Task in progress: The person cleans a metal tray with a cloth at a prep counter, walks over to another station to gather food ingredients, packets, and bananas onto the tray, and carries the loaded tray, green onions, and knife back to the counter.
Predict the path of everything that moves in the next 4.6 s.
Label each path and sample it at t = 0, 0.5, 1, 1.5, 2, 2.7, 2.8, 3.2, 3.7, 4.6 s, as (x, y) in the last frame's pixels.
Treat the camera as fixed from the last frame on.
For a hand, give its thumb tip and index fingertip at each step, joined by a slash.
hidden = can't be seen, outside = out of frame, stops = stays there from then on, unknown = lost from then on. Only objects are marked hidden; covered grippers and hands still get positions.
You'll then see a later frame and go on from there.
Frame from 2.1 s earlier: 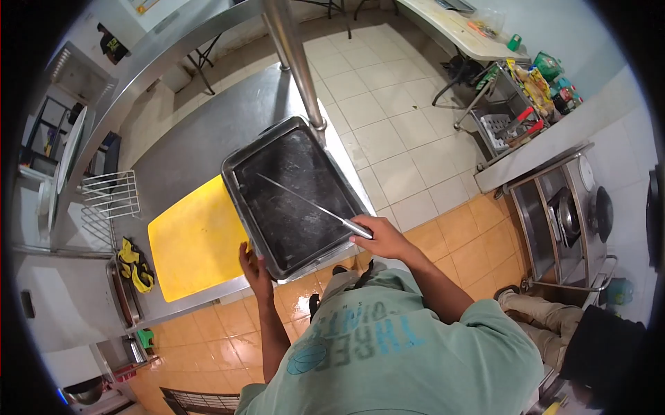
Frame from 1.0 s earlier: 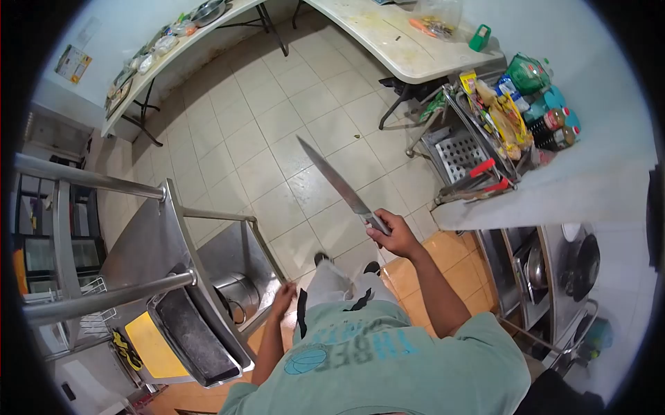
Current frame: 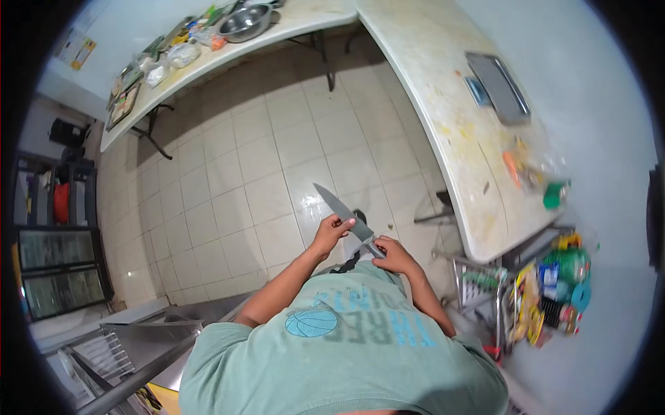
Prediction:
large kitchen knife: (348, 218) (232, 112) (230, 53) (195, 42) (166, 61) (155, 75) (148, 82) (135, 96) (137, 91) (151, 67)
single green onion stalk: hidden hidden hidden hidden hidden (127, 80) (127, 80) (133, 77) (113, 74) (145, 75)
left hand: (352, 222)/(352, 223) (232, 109)/(236, 111) (226, 50)/(228, 53) (193, 40)/(195, 41) (162, 58)/(164, 58) (129, 81)/(130, 79) (124, 87)/(124, 85) (125, 95)/(125, 91) (109, 86)/(110, 87) (153, 69)/(154, 62)
right hand: (375, 261)/(374, 252) (267, 121)/(263, 121) (245, 63)/(246, 61) (209, 43)/(210, 43) (169, 71)/(171, 71) (148, 88)/(149, 87) (139, 96)/(141, 95) (127, 107)/(129, 106) (128, 103)/(131, 102) (143, 80)/(147, 79)

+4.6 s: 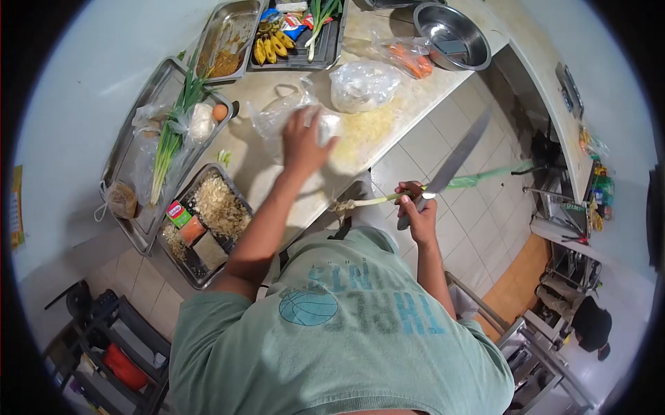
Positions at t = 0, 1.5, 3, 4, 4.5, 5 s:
large kitchen knife: (450, 166) (420, 105) (333, 125) (312, 122) (322, 115) (292, 118)
single green onion stalk: (431, 188) (439, 119) (384, 111) (350, 110) (365, 112) (344, 119)
tied bag of white flour: (322, 129) (312, 148) (312, 149) (322, 167) (247, 211) (264, 204)
clear plastic bag: (283, 120) (300, 153) (306, 153) (320, 178) (322, 151) (304, 157)
left hand: (330, 141)/(322, 119) (260, 163)/(250, 154) (299, 171)/(288, 165) (304, 161)/(298, 165) (237, 216)/(233, 219) (245, 185)/(247, 191)
right hand: (401, 195)/(398, 184) (404, 147)/(399, 138) (381, 142)/(374, 132) (343, 154)/(343, 143) (345, 151)/(353, 142) (319, 155)/(326, 140)

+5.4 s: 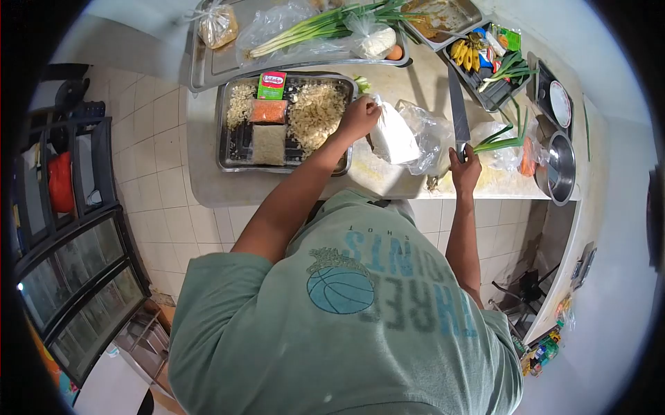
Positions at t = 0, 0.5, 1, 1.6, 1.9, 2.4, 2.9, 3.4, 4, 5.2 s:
large kitchen knife: (458, 112) (458, 115) (465, 110) (459, 110) (461, 109) (483, 110) (480, 117) (473, 139) (421, 148) (438, 139)
single green onion stalk: (483, 146) (487, 148) (490, 143) (486, 145) (487, 143) (506, 152) (506, 156) (494, 177) (429, 193) (453, 183)
green and red seasoning sachet: (271, 85) (275, 87) (269, 75) (265, 46) (270, 39) (342, 81) (457, 148) (282, 104) (273, 80) (273, 80)
clear packet of beige grains: (268, 144) (268, 144) (268, 144) (268, 144) (268, 144) (268, 144) (268, 144) (268, 144) (270, 143) (246, 138)
left hand: (381, 108)/(373, 109) (275, 95)/(261, 88) (267, 81)/(263, 78) (263, 52)/(258, 50) (267, 42)/(265, 40) (339, 82)/(342, 76) (457, 152)/(455, 146) (280, 110)/(278, 102) (264, 127)/(242, 116) (246, 143)/(243, 132)
right hand: (451, 150)/(463, 146) (452, 152)/(464, 147) (456, 146)/(468, 143) (452, 148)/(464, 144) (454, 146)/(466, 143) (472, 148)/(479, 153) (473, 167)/(475, 168) (461, 183)/(462, 176) (389, 188)/(395, 182) (413, 181)/(417, 176)

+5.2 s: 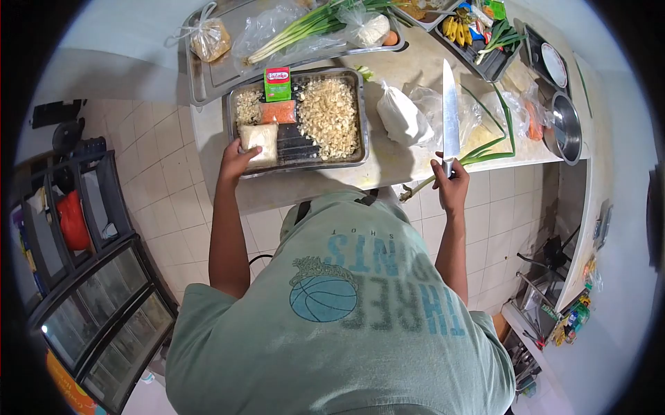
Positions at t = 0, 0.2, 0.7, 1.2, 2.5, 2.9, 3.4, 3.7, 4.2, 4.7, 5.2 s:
large kitchen knife: (450, 117) (452, 113) (463, 113) (461, 117) (455, 115) (445, 111) (445, 113) (450, 120) (458, 129) (451, 124) (455, 123)
single green onion stalk: (471, 158) (473, 151) (485, 151) (486, 153) (479, 150) (472, 145) (474, 146) (477, 157) (483, 166) (481, 159) (485, 157)
clear packet of beige grains: (260, 144) (266, 145) (289, 133) (276, 120) (295, 143) (292, 146) (288, 138) (293, 132) (309, 119) (318, 119) (306, 116)
left hand: (261, 148)/(256, 139) (267, 152)/(263, 138) (286, 135)/(286, 121) (287, 109)/(303, 113) (285, 129)/(296, 130) (287, 137)/(289, 135) (287, 129)/(287, 125) (294, 121)/(293, 118) (306, 109)/(308, 105) (315, 109)/(318, 106) (298, 107)/(300, 103)
right hand: (433, 161)/(435, 156) (437, 156)/(439, 152) (450, 156)/(452, 151) (451, 160)/(453, 154) (445, 156)/(446, 151) (438, 152)/(440, 147) (439, 153)/(443, 157) (442, 159)/(446, 167) (447, 167)/(452, 177) (446, 165)/(452, 172) (451, 165)/(456, 171)

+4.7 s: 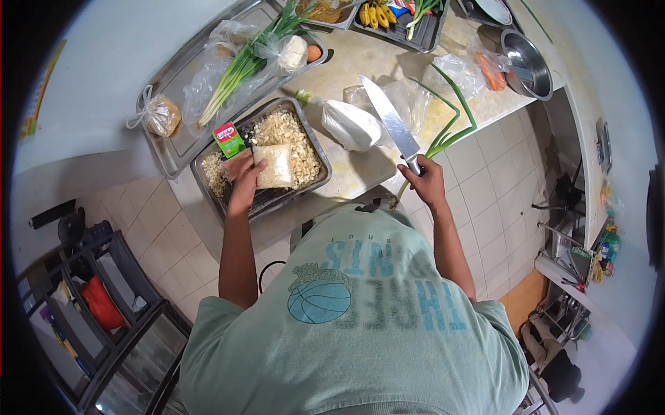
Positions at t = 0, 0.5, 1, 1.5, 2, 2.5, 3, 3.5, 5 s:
large kitchen knife: (393, 124) (395, 122) (397, 110) (383, 99) (387, 109) (366, 120) (363, 133) (367, 147) (373, 140)
single green onion stalk: (435, 147) (438, 144) (438, 132) (425, 119) (428, 127) (414, 133) (410, 149) (410, 171) (417, 163)
clear packet of beige grains: (272, 166) (260, 167) (211, 182) (234, 99) (239, 91) stops
left hand: (263, 161)/(267, 155) (248, 165)/(250, 159) (199, 182)/(206, 171) (222, 100)/(224, 99) (205, 125)/(200, 122) (221, 186)/(211, 175) (240, 188)/(225, 169) (243, 186)/(232, 174) (243, 181)/(228, 172)
right hand: (401, 168)/(411, 171) (405, 167)/(413, 170) (405, 152)/(414, 156) (393, 142)/(401, 145) (396, 150)/(405, 154) (382, 162)/(395, 165) (376, 177)/(389, 180) (372, 192)/(384, 197) (380, 183)/(390, 187)

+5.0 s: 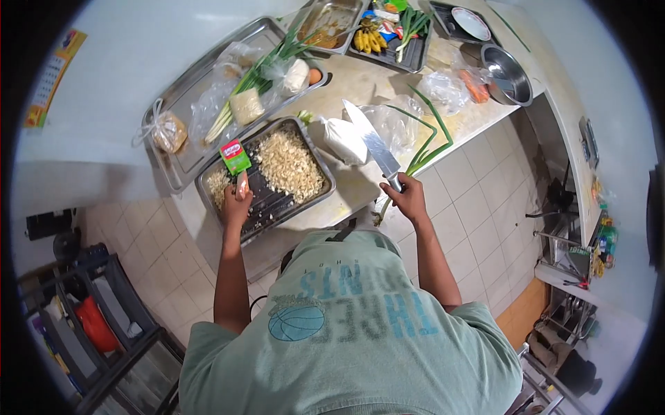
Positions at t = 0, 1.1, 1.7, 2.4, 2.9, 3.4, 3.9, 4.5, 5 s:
large kitchen knife: (374, 145) (458, 78) (471, 78) (460, 73) (434, 86) (398, 115) (425, 107) (453, 69) (471, 80)
single green onion stalk: (416, 164) (490, 85) (498, 86) (491, 78) (467, 102) (438, 132) (463, 125) (488, 75) (501, 88)
red and yellow seasoning sachet: hidden (400, 21) (398, 18) (381, 42) (309, 135) (243, 197) (236, 159) hidden hidden
left hand: (249, 192)/(234, 184) (404, 22)/(401, 26) (397, 16)/(389, 13) (390, 47)/(382, 41) (322, 138)/(317, 129) (250, 202)/(244, 197) (238, 165)/(230, 163) (392, 2)/outside outside
right hand: (383, 185)/(392, 188) (476, 100)/(481, 101) (485, 98)/(488, 98) (477, 96)/(481, 96) (442, 126)/(442, 120) (407, 160)/(408, 153) (432, 146)/(443, 151) (474, 88)/(481, 89) (485, 94)/(489, 95)

